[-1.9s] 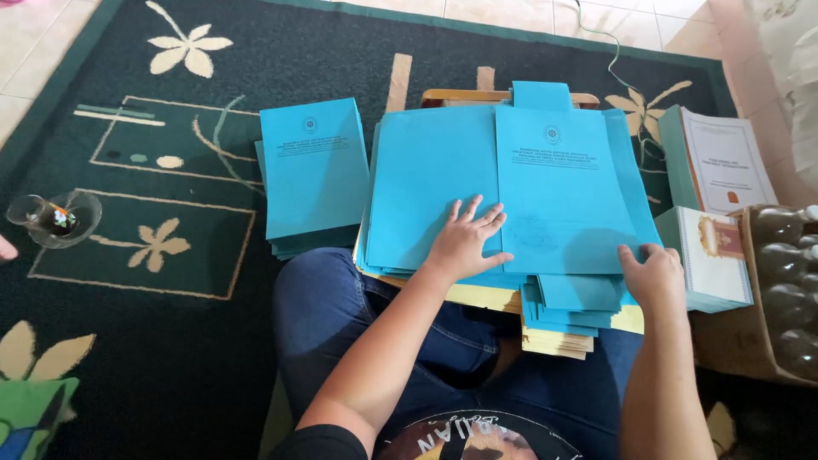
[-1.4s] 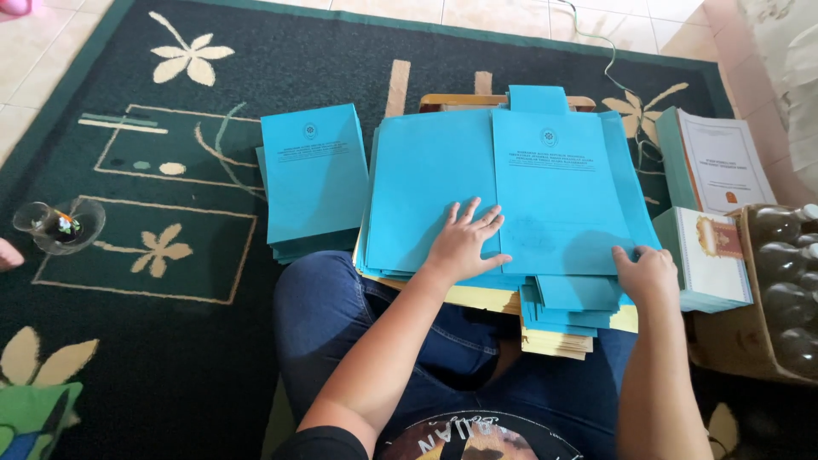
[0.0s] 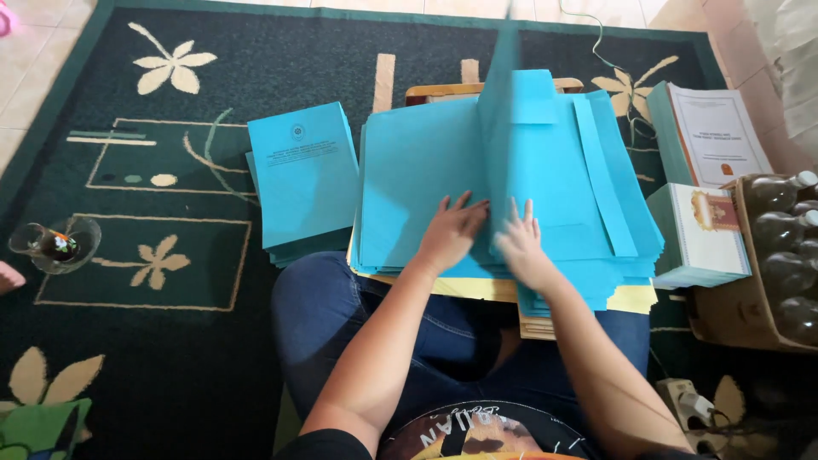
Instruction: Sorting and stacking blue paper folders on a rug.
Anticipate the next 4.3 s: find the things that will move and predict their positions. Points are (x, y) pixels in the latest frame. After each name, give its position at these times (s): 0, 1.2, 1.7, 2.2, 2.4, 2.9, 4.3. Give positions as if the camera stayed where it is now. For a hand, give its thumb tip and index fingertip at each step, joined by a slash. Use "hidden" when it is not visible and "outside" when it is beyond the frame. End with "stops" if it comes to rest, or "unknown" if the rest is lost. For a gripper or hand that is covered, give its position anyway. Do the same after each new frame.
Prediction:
blue paper folder: (530, 172) (491, 187) (486, 189) (487, 189) (487, 188) (496, 182) (485, 197)
left hand: (482, 216)/(491, 215) (488, 203)/(482, 173) (489, 201)/(482, 171) (493, 196)/(485, 165) (493, 196)/(484, 167) (489, 201)/(482, 172) (495, 196)/(487, 169)
right hand: (503, 243)/(497, 234) (553, 218)/(576, 205) (576, 201)/(590, 177) (565, 119)/(580, 98) (564, 145)/(580, 118) (571, 270)/(585, 203) (493, 120)/(506, 92)

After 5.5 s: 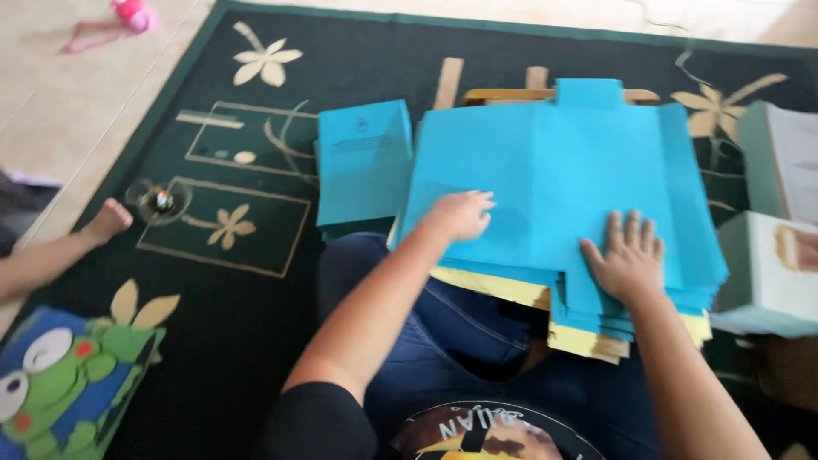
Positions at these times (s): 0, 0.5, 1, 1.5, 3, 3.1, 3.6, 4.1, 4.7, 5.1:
blue paper folder: (550, 192) (465, 165) (465, 165) (465, 165) (465, 165) (465, 165) (465, 165) (465, 165) (465, 165) hidden
blue paper folder: (364, 161) (364, 161) (365, 160) (365, 157) (602, 190) (601, 190) (593, 188) (602, 179) (542, 174) (554, 202)
left hand: (488, 217)/(494, 208) (327, 197)/(325, 199) (325, 205)/(326, 209) (323, 190)/(317, 185) (535, 249)/(534, 208) (535, 250)/(536, 210) (532, 251)/(532, 211) (531, 248)/(534, 210) (428, 169)/(449, 156) (522, 191)/(530, 168)
right hand: (580, 241)/(613, 215) (376, 206)/(395, 185) (387, 198)/(419, 175) (381, 198)/(411, 180) (666, 254)/(683, 238) (666, 253)/(683, 238) (647, 243)/(682, 236) (749, 223)/(706, 217) (522, 238)/(523, 212) (508, 242)/(517, 213)

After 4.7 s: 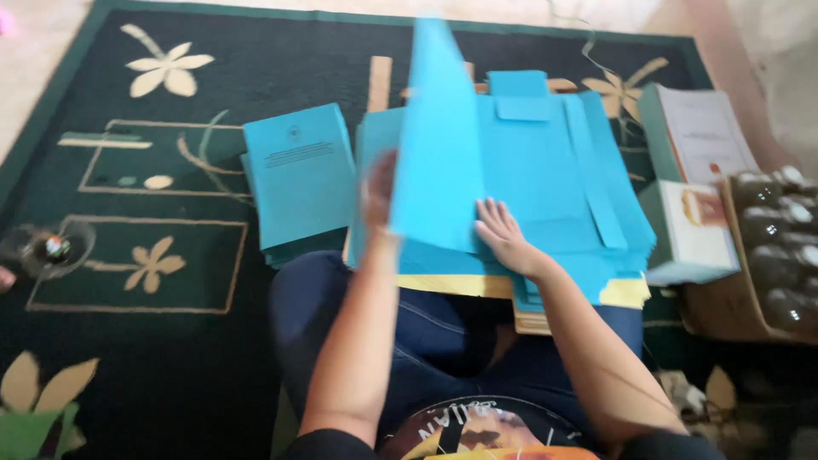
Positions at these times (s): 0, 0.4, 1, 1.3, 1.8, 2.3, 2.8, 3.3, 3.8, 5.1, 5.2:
blue paper folder: (492, 166) (507, 192) (496, 186) (490, 183) (490, 183) (493, 186) (493, 183) (497, 181) stops
left hand: (380, 173)/(400, 157) (476, 185)/(481, 161) (485, 204)/(487, 179) (484, 205)/(486, 180) (487, 206)/(487, 181) (487, 206)/(487, 181) stops
right hand: (480, 230)/(477, 205) (468, 236)/(472, 206) (539, 216)/(548, 195) (554, 216)/(570, 196) (563, 183)/(577, 162) (565, 178)/(577, 157) (558, 131)/(576, 109) (564, 166)/(581, 138) (588, 244)/(590, 192) (537, 215)/(566, 189) (536, 212)/(566, 186)

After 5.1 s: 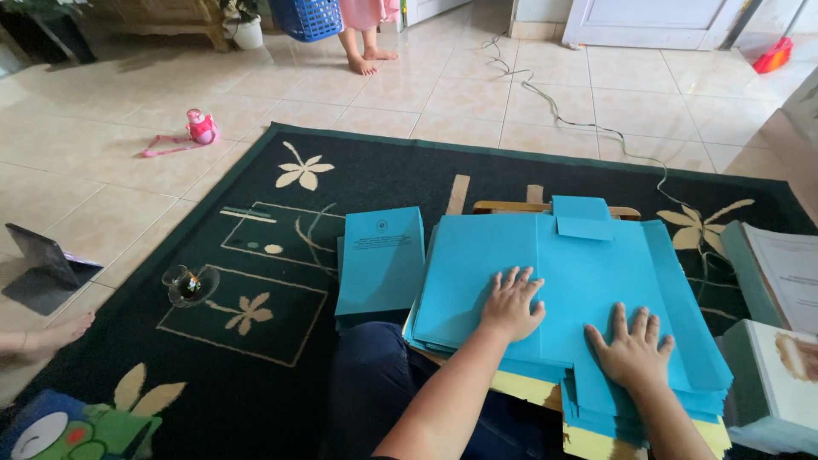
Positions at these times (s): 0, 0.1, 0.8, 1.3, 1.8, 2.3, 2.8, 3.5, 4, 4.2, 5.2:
blue paper folder: (552, 287) (552, 288) (553, 290) (551, 289) (550, 289) (547, 291) (547, 301) (544, 299) (540, 292) (531, 300) (543, 296)
right hand: (587, 322)/(621, 304) (586, 319)/(621, 301) (585, 308)/(617, 289) (583, 302)/(610, 286) (584, 303)/(609, 287) (592, 291)/(624, 276) (571, 228)/(599, 218) (580, 243)/(601, 228) (632, 300)/(663, 284) (630, 300)/(662, 283) (563, 236)/(581, 217)

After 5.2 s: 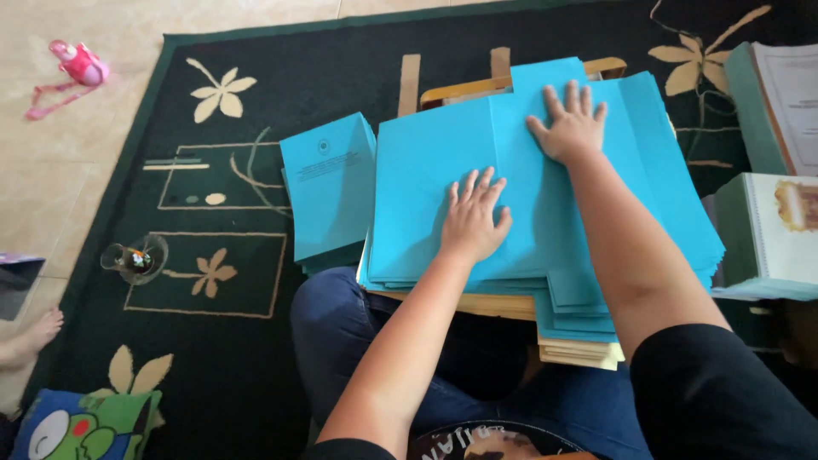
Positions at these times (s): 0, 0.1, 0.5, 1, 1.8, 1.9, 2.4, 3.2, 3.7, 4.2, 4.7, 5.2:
blue paper folder: (518, 185) (516, 185) (525, 179) (531, 182) (543, 181) stops
blue paper folder: (329, 187) (329, 187) (329, 187) (329, 187) (329, 187) (330, 186) (327, 187) (322, 184) (314, 122) (591, 185) (581, 182) (593, 172)
left hand: (507, 209)/(504, 181) (505, 208)/(502, 180) (495, 211)/(493, 186) (471, 247)/(476, 216) (298, 235)/(290, 238) (298, 239)/(294, 242) (301, 244)/(297, 244) (285, 232)/(280, 226) (279, 224)/(275, 215) (516, 244)/(515, 218) (528, 262)/(519, 216) (521, 256)/(517, 217)
right hand: (527, 117)/(548, 84) (560, 116)/(591, 88) (584, 246)/(620, 192) (576, 285)/(604, 222) (347, 220)/(358, 199) (367, 214)/(374, 197) (353, 233)/(372, 204) (343, 220)/(365, 198) (413, 166)/(421, 139) (675, 234)/(685, 209) (659, 230)/(688, 221) (656, 229)/(669, 245)

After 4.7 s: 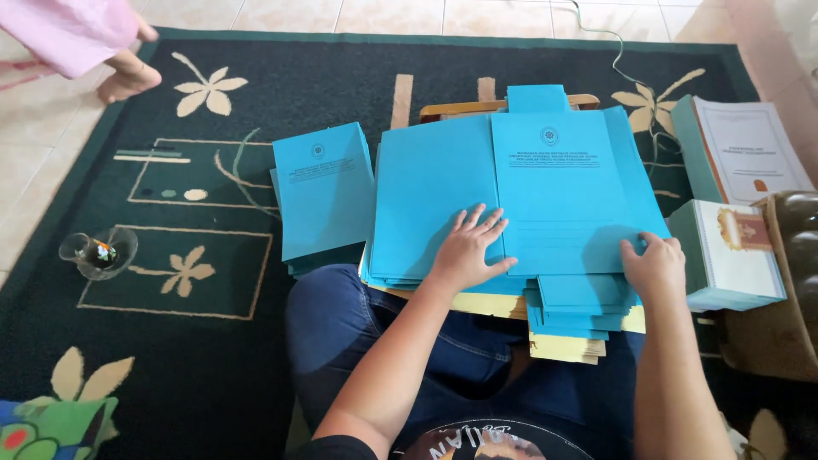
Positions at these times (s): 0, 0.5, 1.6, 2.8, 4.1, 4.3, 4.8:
blue paper folder: (561, 193) (570, 186) (512, 203) (502, 204) (505, 200) (507, 198) (512, 198)
left hand: (516, 260)/(507, 219) (509, 256)/(504, 221) (496, 220)/(491, 194) (503, 224)/(498, 194) (500, 225)/(495, 197) (500, 225)/(496, 196) (501, 222)/(495, 190)
right hand: (626, 239)/(648, 233) (620, 240)/(631, 255) (511, 244)/(521, 217) (569, 141)/(587, 124) (523, 206)/(562, 163) (512, 159)/(545, 131) (498, 136)/(511, 114)

